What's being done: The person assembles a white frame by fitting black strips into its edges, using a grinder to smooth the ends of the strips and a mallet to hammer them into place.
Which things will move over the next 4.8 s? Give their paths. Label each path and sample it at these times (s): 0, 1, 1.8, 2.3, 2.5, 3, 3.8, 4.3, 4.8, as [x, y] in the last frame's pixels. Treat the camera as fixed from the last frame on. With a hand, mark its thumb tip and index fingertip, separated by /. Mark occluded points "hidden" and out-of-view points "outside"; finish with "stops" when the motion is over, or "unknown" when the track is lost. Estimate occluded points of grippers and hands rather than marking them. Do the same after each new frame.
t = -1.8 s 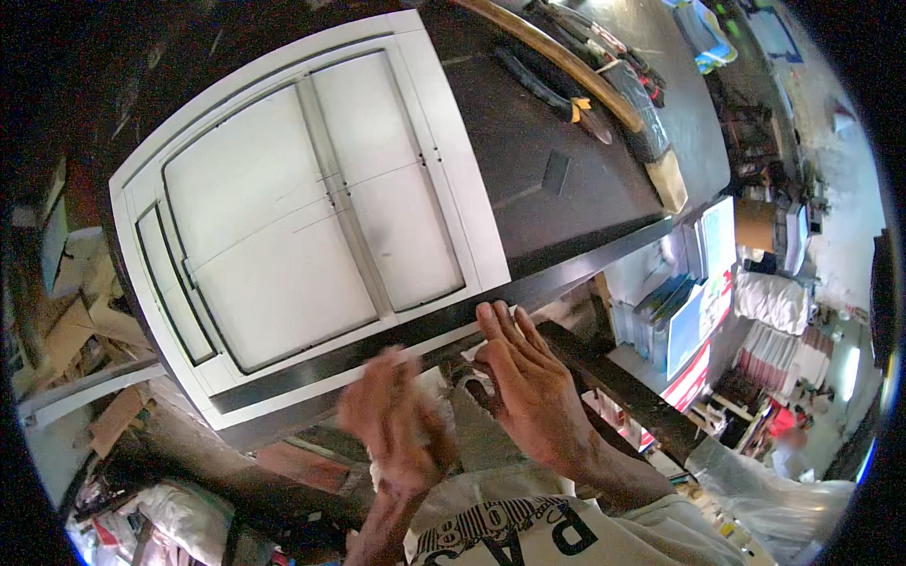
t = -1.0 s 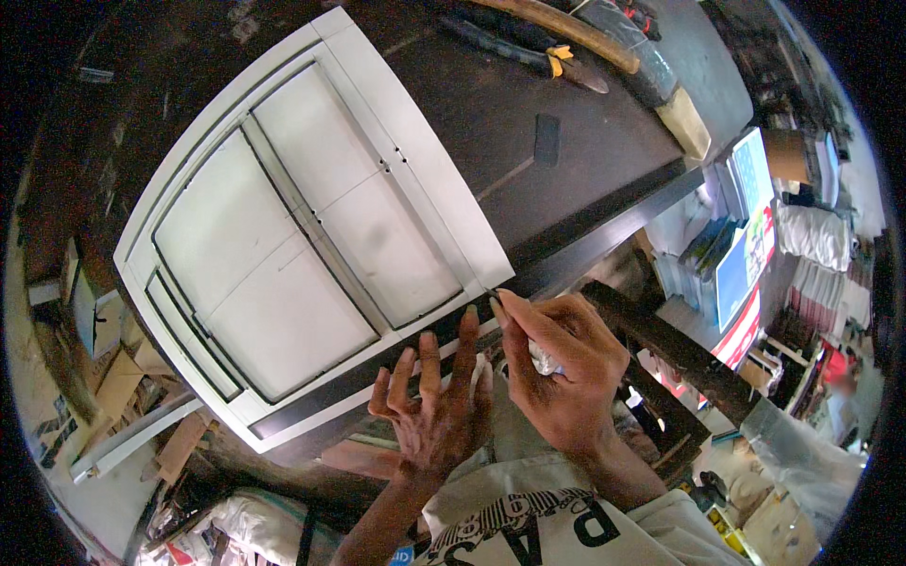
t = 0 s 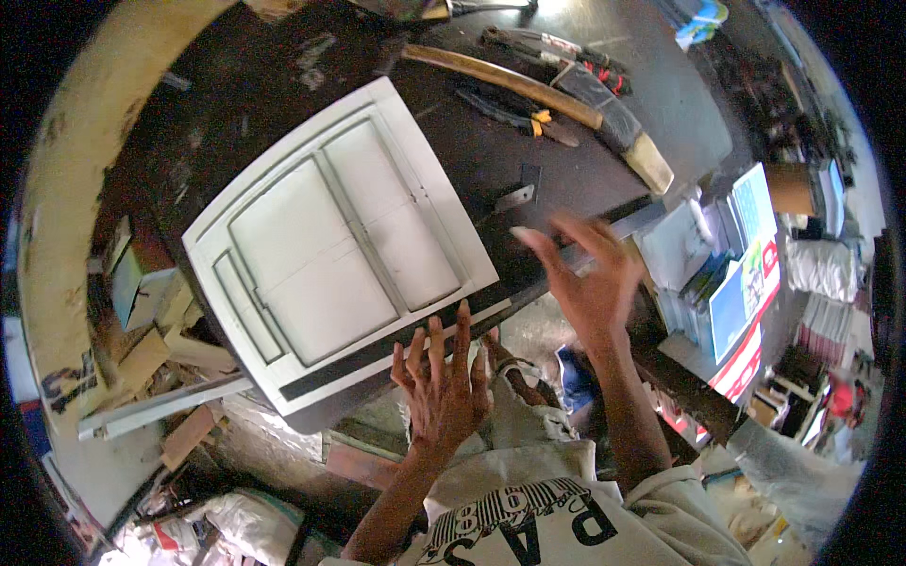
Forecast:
long black metal strip: [411, 344] outside outside outside outside outside outside stops
left hand: [478, 358]/[465, 315] outside outside outside outside outside outside stops

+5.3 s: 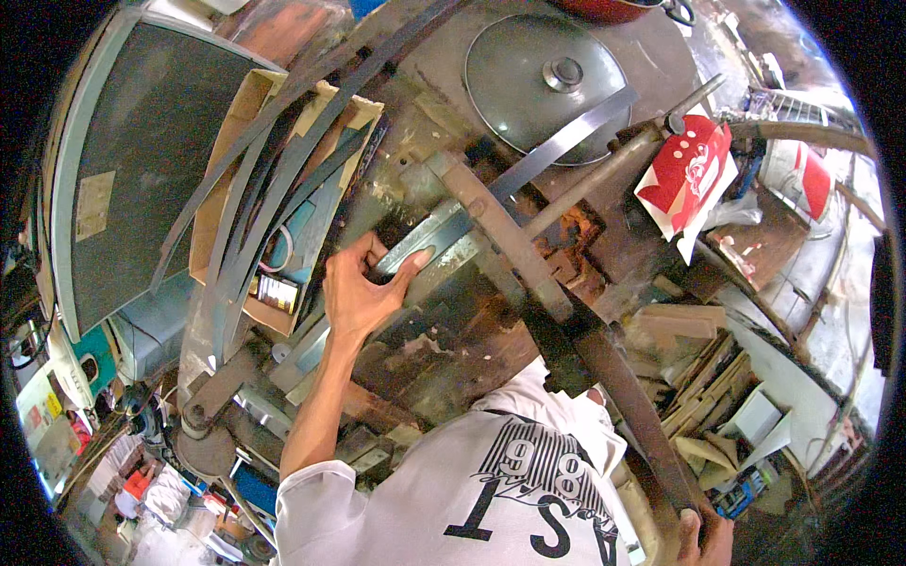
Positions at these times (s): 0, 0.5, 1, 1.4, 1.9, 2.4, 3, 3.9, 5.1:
long black metal strip: [436, 238] [415, 237] [591, 434] outside outside outside outside [291, 557] [280, 555]
rusty curved cutter lever: [623, 396] [581, 343] [640, 386] stops
left hand: [422, 256]/[382, 273] [412, 249]/[371, 264] [570, 439]/[572, 439] [584, 554]/[601, 549] outside outside [285, 545]/[278, 533] [319, 556]/[320, 546] [303, 564]/[303, 556]
right hand: [689, 510]/[696, 504] [608, 407]/[610, 400] [629, 487]/[670, 455] outside outside outside outside outside [277, 562]/[269, 560]

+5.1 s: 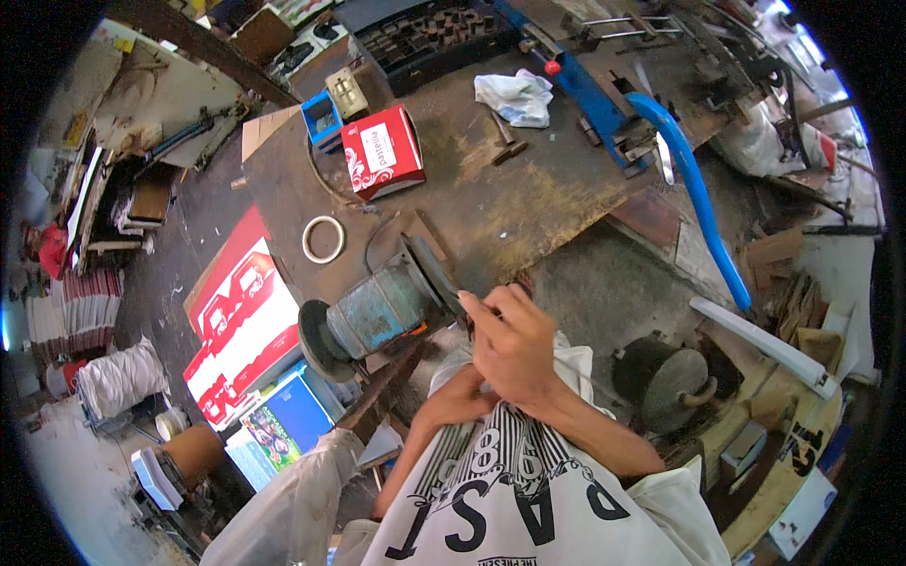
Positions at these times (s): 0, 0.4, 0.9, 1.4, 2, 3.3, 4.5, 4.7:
long black metal strip: [469, 328] [589, 266] [629, 300] [588, 360] [657, 359] [631, 479] [638, 502] [637, 503]
small dark marking blade: hidden hidden hidden hidden hidden [571, 534] [591, 534] [602, 517]
left hand: [498, 400]/[506, 370] [565, 376]/[562, 366] [510, 384]/[522, 363] [361, 329]/[408, 320] [629, 367]/[657, 340] [682, 453]/[679, 456] [667, 479]/[659, 491] [665, 479]/[657, 492]
right hand: [481, 322]/[468, 293] [630, 201]/[629, 177] [556, 372]/[525, 353] [505, 327]/[505, 307] [669, 378]/[669, 361] [566, 542]/[569, 546] [589, 535]/[597, 535] [607, 520]/[604, 524]

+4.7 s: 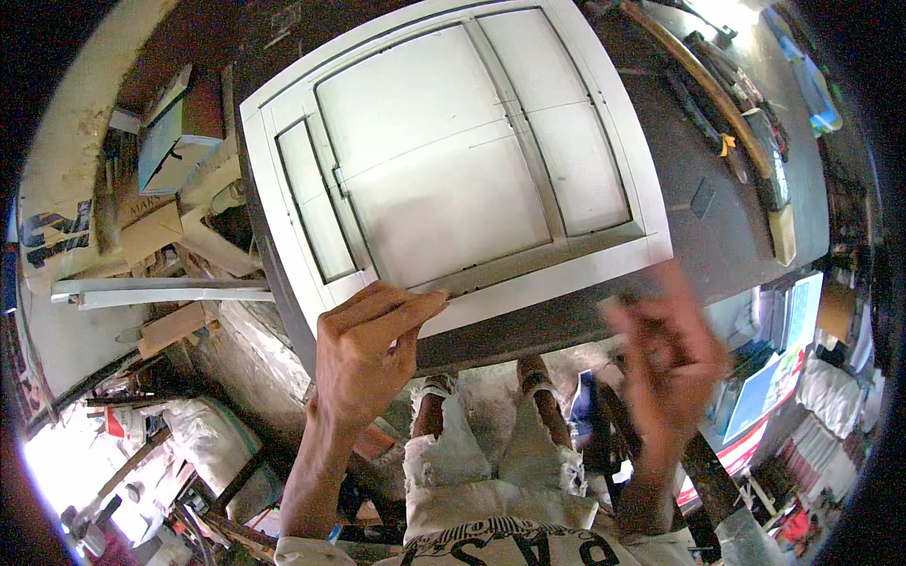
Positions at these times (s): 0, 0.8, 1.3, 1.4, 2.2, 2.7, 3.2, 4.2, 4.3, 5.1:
long black metal strip: [510, 265] [510, 282] [341, 321] [195, 421] [229, 563] outside outside [298, 565] [295, 564] outside
small dark marking blade: [626, 300] [499, 316] [541, 98] stops
left hand: [410, 317]/[441, 292] [416, 325]/[442, 300] [329, 415]/[328, 403] [238, 495]/[241, 482] outside outside outside outside outside outside
right hand: [629, 311]/[637, 286] [500, 307]/[505, 309] [225, 562]/[241, 465] [201, 520]/[227, 496] [178, 546]/[177, 542] outside outside outside outside outside

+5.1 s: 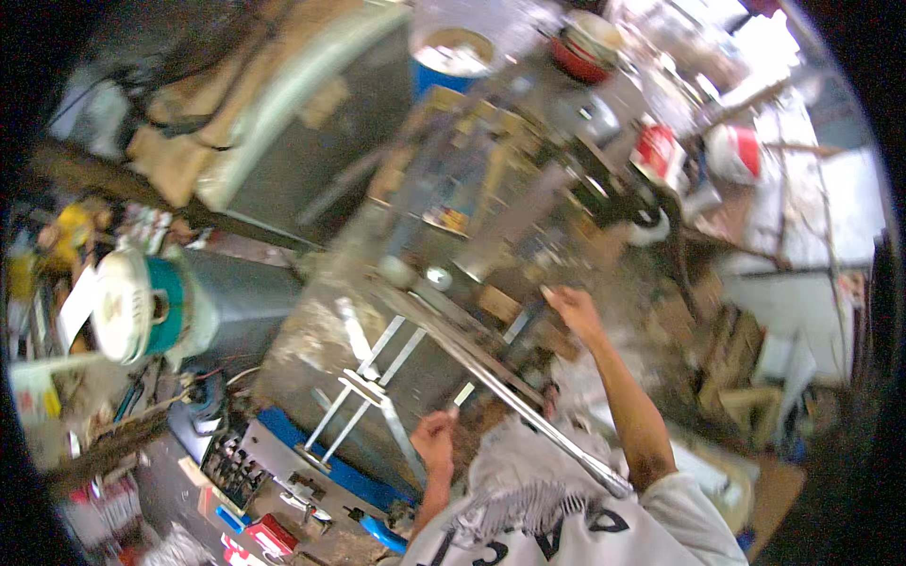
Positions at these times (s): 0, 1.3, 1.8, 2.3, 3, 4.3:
long black metal strip: [510, 340] [699, 515] outside outside outside outside
left hand: [452, 414]/[450, 421] [670, 479]/[680, 470] [600, 562]/[600, 564] outside outside outside
right hand: [547, 296]/[550, 302] [702, 527]/[702, 523] outside outside outside outside

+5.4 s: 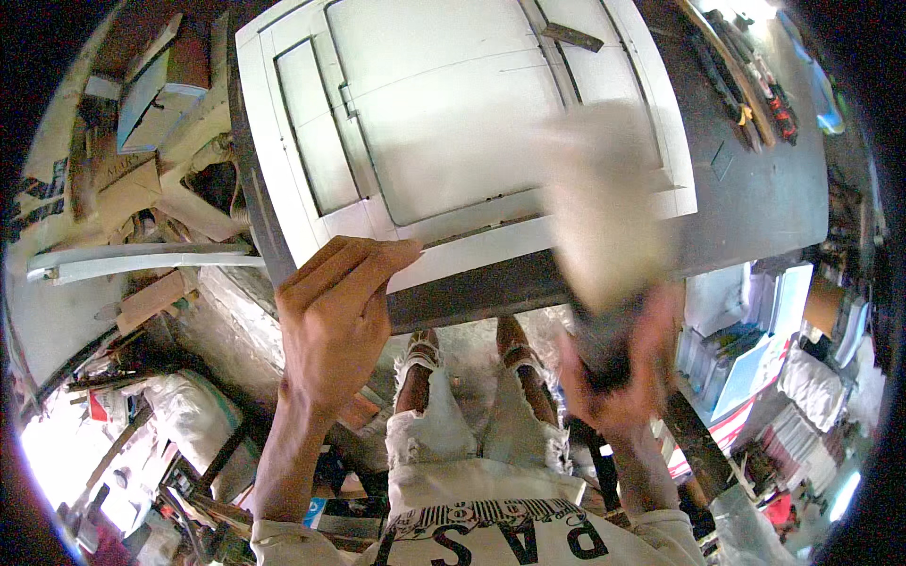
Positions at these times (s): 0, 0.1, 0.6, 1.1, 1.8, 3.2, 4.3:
white frame board: [460, 113] [460, 113] [460, 113] [460, 113] [458, 101] [476, 116] [487, 161]
long black metal strip: [488, 219] [477, 220] [389, 256] stops
cream block mallet with black grip: [609, 262] [561, 247] [458, 278] [423, 363] [415, 305] [803, 227] hidden
left hand: [377, 272]/[404, 246] [375, 281]/[401, 253] [324, 310]/[294, 276] [343, 320]/[311, 299] [379, 321]/[329, 260] [526, 302]/[531, 180] [558, 361]/[549, 266]
right hand: [562, 330]/[619, 246] [556, 334]/[609, 249] [492, 343]/[544, 259] [440, 374]/[501, 313] [472, 376]/[512, 298] [843, 291]/[847, 209] unknown

